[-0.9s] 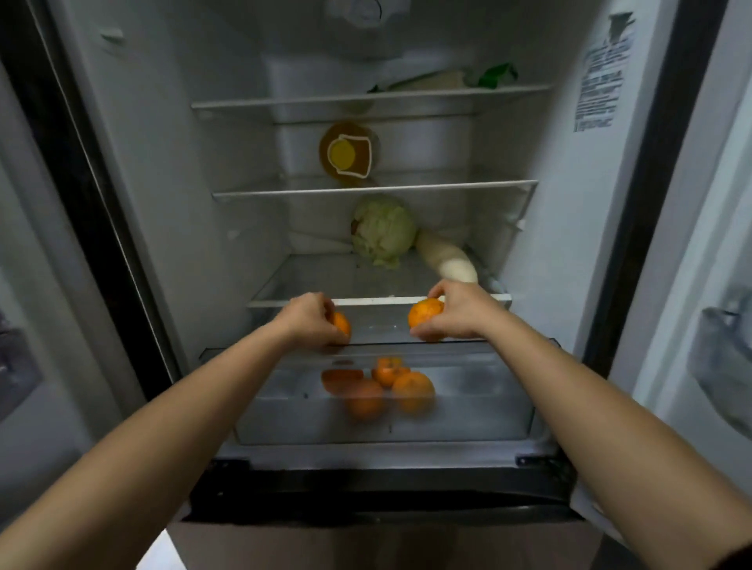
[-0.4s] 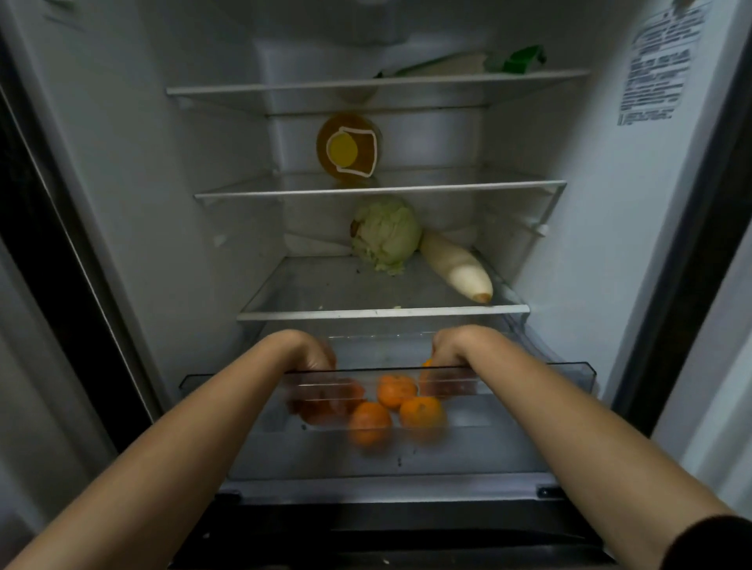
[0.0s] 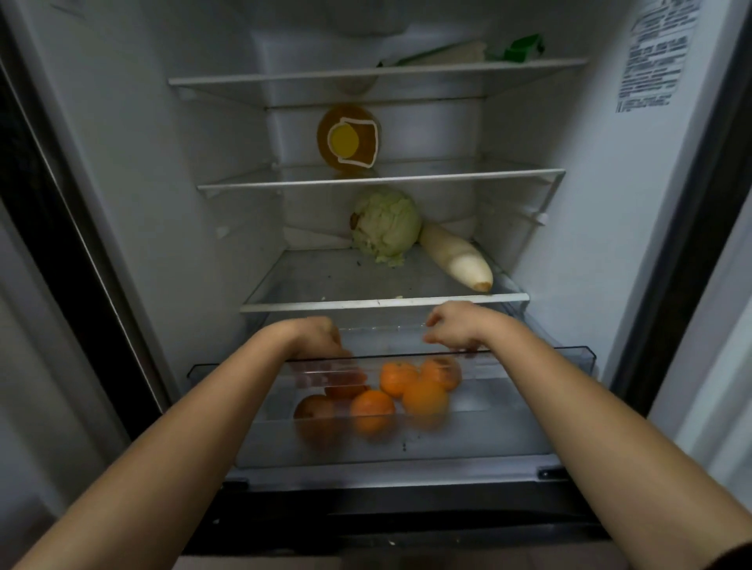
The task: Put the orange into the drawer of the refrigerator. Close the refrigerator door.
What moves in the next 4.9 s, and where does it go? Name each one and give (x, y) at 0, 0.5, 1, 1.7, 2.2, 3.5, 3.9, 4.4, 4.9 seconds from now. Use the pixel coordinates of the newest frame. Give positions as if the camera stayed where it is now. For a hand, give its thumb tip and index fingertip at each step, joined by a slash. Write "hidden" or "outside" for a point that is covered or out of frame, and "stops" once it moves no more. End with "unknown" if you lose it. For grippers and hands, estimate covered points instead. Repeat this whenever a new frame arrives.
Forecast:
clear plastic refrigerator drawer: (392, 408) (392, 411) (388, 353) (391, 350) (436, 356) stops
brown refrigerator door with torn white paper: (41, 400) (41, 400) (41, 400) (41, 400) (41, 400) outside (21, 381) (194, 275) (211, 250)
left hand: (350, 356)/(331, 365) (348, 374)/(329, 357) (347, 340)/(335, 306) (332, 344)/(324, 322) (226, 539)/(204, 485) outside outside (243, 540)/(240, 447) (277, 464)/(287, 390)
right hand: (424, 336)/(432, 331) (432, 364)/(447, 325) (416, 327)/(429, 293) (424, 340)/(436, 301) (314, 445)/(331, 388) outside outside outside/(379, 500) (383, 482)/(387, 447)

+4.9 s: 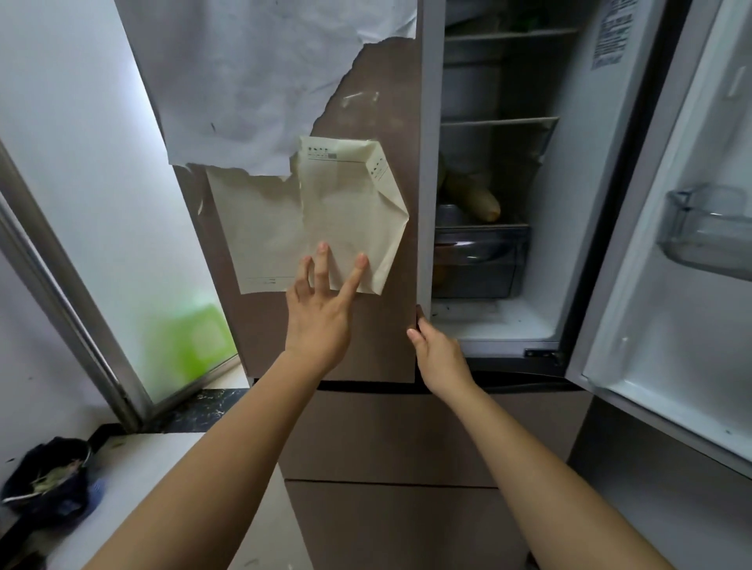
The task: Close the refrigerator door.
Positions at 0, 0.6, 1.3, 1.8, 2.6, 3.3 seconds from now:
brown refrigerator door with torn white paper: (294, 176) (302, 158) stops
brown refrigerator door with cream paper sheet: (687, 217) (687, 217) (687, 217) outside (596, 150) (562, 162)
left hand: (344, 309)/(356, 252) (403, 340)/(396, 291) outside outside/(722, 232) (387, 342)/(400, 279) (351, 336)/(367, 283)
right hand: (411, 327)/(413, 314) (518, 381)/(520, 350) outside outside (487, 350)/(548, 294) (442, 326)/(454, 270)

